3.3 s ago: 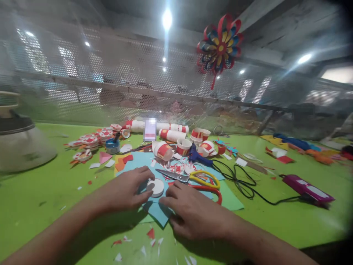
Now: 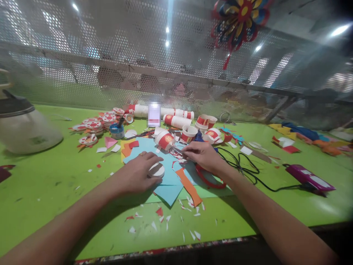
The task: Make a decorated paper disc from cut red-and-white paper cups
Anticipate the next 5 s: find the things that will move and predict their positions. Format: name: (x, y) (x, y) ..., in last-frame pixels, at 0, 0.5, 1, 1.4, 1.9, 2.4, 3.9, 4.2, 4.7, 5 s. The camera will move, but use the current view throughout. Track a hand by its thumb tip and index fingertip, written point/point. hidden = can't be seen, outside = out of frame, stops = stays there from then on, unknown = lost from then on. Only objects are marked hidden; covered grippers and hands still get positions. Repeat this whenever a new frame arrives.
small dark brown disc: (181, 152) (181, 153) (178, 159) (175, 158) (173, 163) (177, 163) (175, 162) (174, 162) (148, 140) (147, 137)
left hand: (160, 177)/(164, 161) (164, 158)/(165, 158) (184, 164)/(179, 169) (176, 160)/(172, 166) (174, 166)/(174, 158) (179, 167)/(177, 162) (171, 172)/(177, 159) (172, 162)/(175, 166) (151, 139)/(149, 143) (152, 140)/(151, 143)
right hand: (185, 154)/(181, 156) (184, 158)/(180, 155) (180, 159)/(177, 158) (179, 153)/(181, 168) (176, 161)/(180, 172) (179, 162)/(183, 173) (179, 162)/(183, 170) (178, 163)/(181, 171) (179, 156)/(184, 166) (180, 162)/(180, 170)

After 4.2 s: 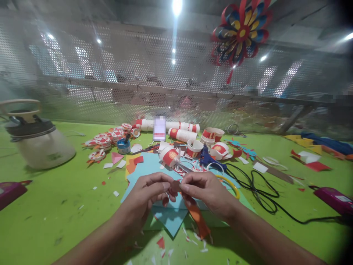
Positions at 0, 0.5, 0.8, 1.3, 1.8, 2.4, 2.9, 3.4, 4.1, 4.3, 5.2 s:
small dark brown disc: (175, 186) (150, 161) (149, 158) hidden hidden (165, 174) (96, 137) (100, 141) (121, 146) (154, 163) hidden
small red paper piece: (138, 160) (138, 160) (138, 160) (138, 160) (138, 160) (138, 160) (138, 160) (137, 162) (146, 157) (173, 169) (190, 184)
left hand: (173, 186)/(177, 189) (152, 160)/(151, 164) (154, 161)/(153, 165) (200, 254)/(200, 256) (195, 229)/(193, 233) (166, 173)/(168, 176) (99, 137)/(96, 139) (100, 138)/(98, 140) (123, 144)/(121, 144) (156, 162)/(155, 160) (192, 185)/(186, 183)
right hand: (180, 188)/(183, 196) (182, 177)/(187, 188) (183, 183)/(185, 191) (189, 173)/(190, 179) (193, 168)/(195, 175) (191, 168)/(192, 174) (142, 152)/(146, 153) (126, 156)/(127, 152) (139, 156)/(145, 163) (172, 171)/(170, 173) (195, 183)/(190, 183)

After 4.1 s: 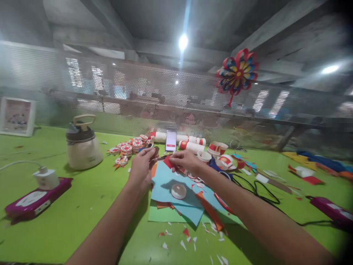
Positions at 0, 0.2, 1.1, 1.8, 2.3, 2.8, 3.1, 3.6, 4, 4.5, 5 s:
small dark brown disc: (156, 151) (182, 164) hidden hidden hidden (205, 183) (205, 184) (204, 184) (204, 183) (208, 182) (208, 181)
small red paper piece: (169, 162) (193, 171) (208, 183) (206, 183) (204, 185) (205, 185) (204, 185) (203, 184) (204, 183) (207, 183) (208, 182)
left hand: (158, 149)/(156, 149) (184, 163)/(181, 163) (211, 181)/(205, 181) (209, 181)/(201, 183) (209, 182)/(201, 185) (203, 177)/(207, 185) (211, 183)/(206, 187) (209, 183)/(204, 186) (207, 183)/(204, 186) (215, 184)/(210, 192) (216, 182)/(212, 191)
right hand: (166, 159)/(169, 166) (195, 170)/(192, 174) (213, 180)/(209, 181) (213, 174)/(211, 186) (207, 182)/(208, 188) (207, 183)/(208, 188) (207, 183)/(206, 188) (206, 182)/(206, 188) (206, 182)/(208, 188) (210, 182)/(211, 188) (210, 182)/(212, 188)

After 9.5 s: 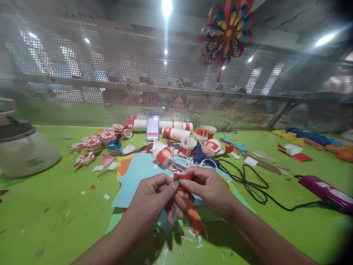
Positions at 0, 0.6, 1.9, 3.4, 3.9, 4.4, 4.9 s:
scissors with red and yellow handles: (184, 169) (184, 169) (184, 169) (184, 169) (184, 169) (184, 169) (197, 177)
small dark brown disc: (178, 181) (178, 181) (180, 183) (178, 183) (177, 182) (174, 177) (162, 166)
small red paper piece: (181, 180) (181, 181) (183, 184) (182, 182) (182, 181) (177, 177) (166, 166)
left hand: (187, 182)/(179, 194) (187, 183)/(179, 196) (187, 195)/(186, 199) (183, 185)/(176, 205) (182, 184)/(175, 203) (178, 179)/(170, 200) (164, 170)/(162, 183)
right hand: (180, 183)/(182, 187) (180, 178)/(183, 189) (181, 181)/(185, 189) (181, 183)/(184, 189) (180, 182)/(182, 189) (187, 168)/(184, 190) (222, 191)/(219, 191)

